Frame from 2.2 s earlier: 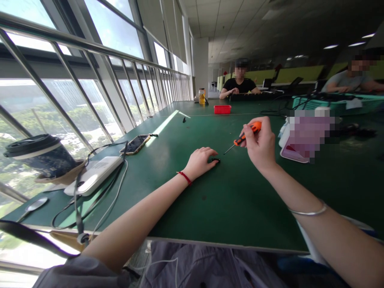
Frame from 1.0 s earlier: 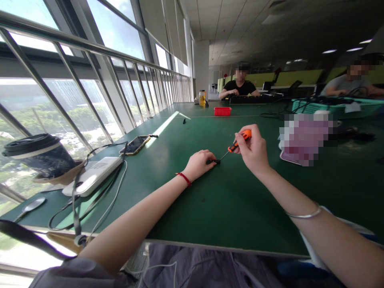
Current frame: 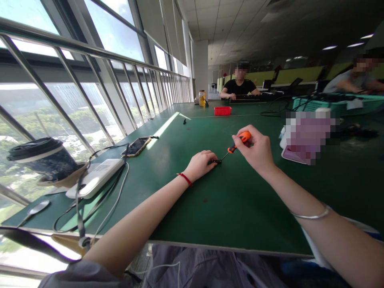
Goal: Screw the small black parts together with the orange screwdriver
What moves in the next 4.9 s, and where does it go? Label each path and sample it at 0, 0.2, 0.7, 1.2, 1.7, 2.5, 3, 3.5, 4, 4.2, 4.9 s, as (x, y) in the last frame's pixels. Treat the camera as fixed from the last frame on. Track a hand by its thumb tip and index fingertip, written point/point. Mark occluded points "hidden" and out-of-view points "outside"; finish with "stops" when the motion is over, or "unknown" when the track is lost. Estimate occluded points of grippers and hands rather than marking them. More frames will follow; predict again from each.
right hand: (232, 138)/(237, 140) (235, 141)/(236, 138) (236, 138)/(237, 136) (233, 141)/(237, 130) (235, 140)/(239, 130) (230, 141)/(233, 136) (232, 140)/(234, 136) (232, 141)/(235, 134) (231, 142)/(236, 130) (230, 139)/(236, 131) (232, 138)/(234, 144)

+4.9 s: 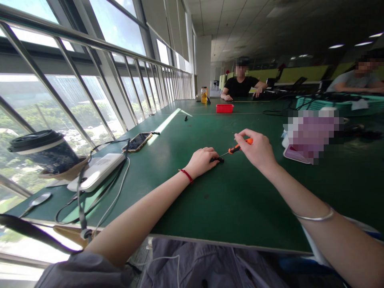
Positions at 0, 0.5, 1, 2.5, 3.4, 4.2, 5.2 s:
orange and black screwdriver: (238, 147) (228, 145) (225, 152) (225, 154) stops
right hand: (235, 135)/(237, 142) (233, 147)/(225, 148) (223, 157)/(221, 155) (223, 159)/(222, 158) stops

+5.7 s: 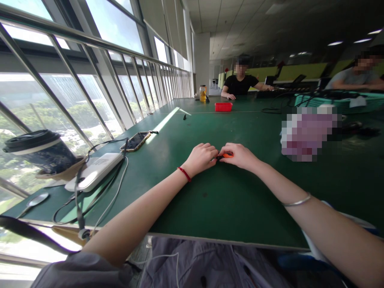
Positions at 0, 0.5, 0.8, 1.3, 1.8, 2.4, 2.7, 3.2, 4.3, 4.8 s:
orange and black screwdriver: (224, 154) (224, 155) (224, 154) (224, 154) (224, 151) (237, 139) (238, 139) (236, 140) (236, 145) (236, 145)
right hand: (222, 160)/(220, 157) (221, 159)/(222, 158) (221, 159)/(221, 157) (221, 159)/(221, 157) (220, 155)/(218, 152) (235, 132)/(238, 137) (235, 132)/(239, 138) (233, 134)/(237, 140) (228, 137)/(233, 135) (228, 138)/(232, 134)

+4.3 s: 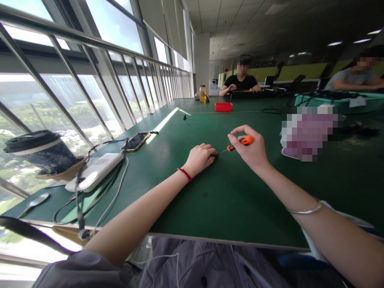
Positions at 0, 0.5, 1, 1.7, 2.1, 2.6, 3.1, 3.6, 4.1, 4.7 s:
orange and black screwdriver: (236, 145) (236, 145) (237, 144) (234, 146) (232, 147) (232, 148) (231, 145) stops
right hand: (229, 137)/(233, 135) (228, 138)/(232, 134) (228, 137)/(233, 135) (228, 141)/(234, 148) (226, 143)/(231, 149) (226, 144)/(231, 149) (226, 145)/(229, 141) (225, 145)/(228, 136) (225, 145)/(227, 136) (222, 147)/(226, 132)

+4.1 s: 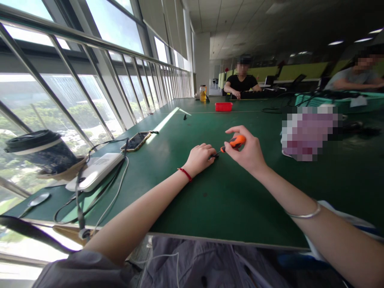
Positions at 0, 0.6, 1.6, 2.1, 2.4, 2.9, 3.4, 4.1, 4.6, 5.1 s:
right hand: (225, 145)/(227, 135) (222, 147)/(227, 132) (221, 147)/(227, 132) (221, 148)/(224, 137) (222, 148)/(225, 132) (222, 148)/(225, 134) (228, 142)/(225, 146) (222, 152)/(221, 149) stops

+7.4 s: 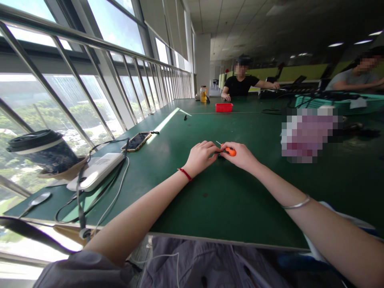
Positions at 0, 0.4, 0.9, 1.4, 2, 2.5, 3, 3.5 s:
small black plastic assembly: (219, 154) (220, 155) (223, 158) (210, 148) (158, 146) stops
left hand: (217, 154)/(219, 153) (216, 154)/(217, 153) (221, 162)/(221, 162) (207, 152)/(207, 151) (160, 146)/(156, 145) (156, 146)/(152, 146) stops
right hand: (222, 154)/(221, 153) (222, 154)/(221, 153) (228, 148)/(227, 149) (228, 150)/(226, 151) (226, 152)/(224, 153) stops

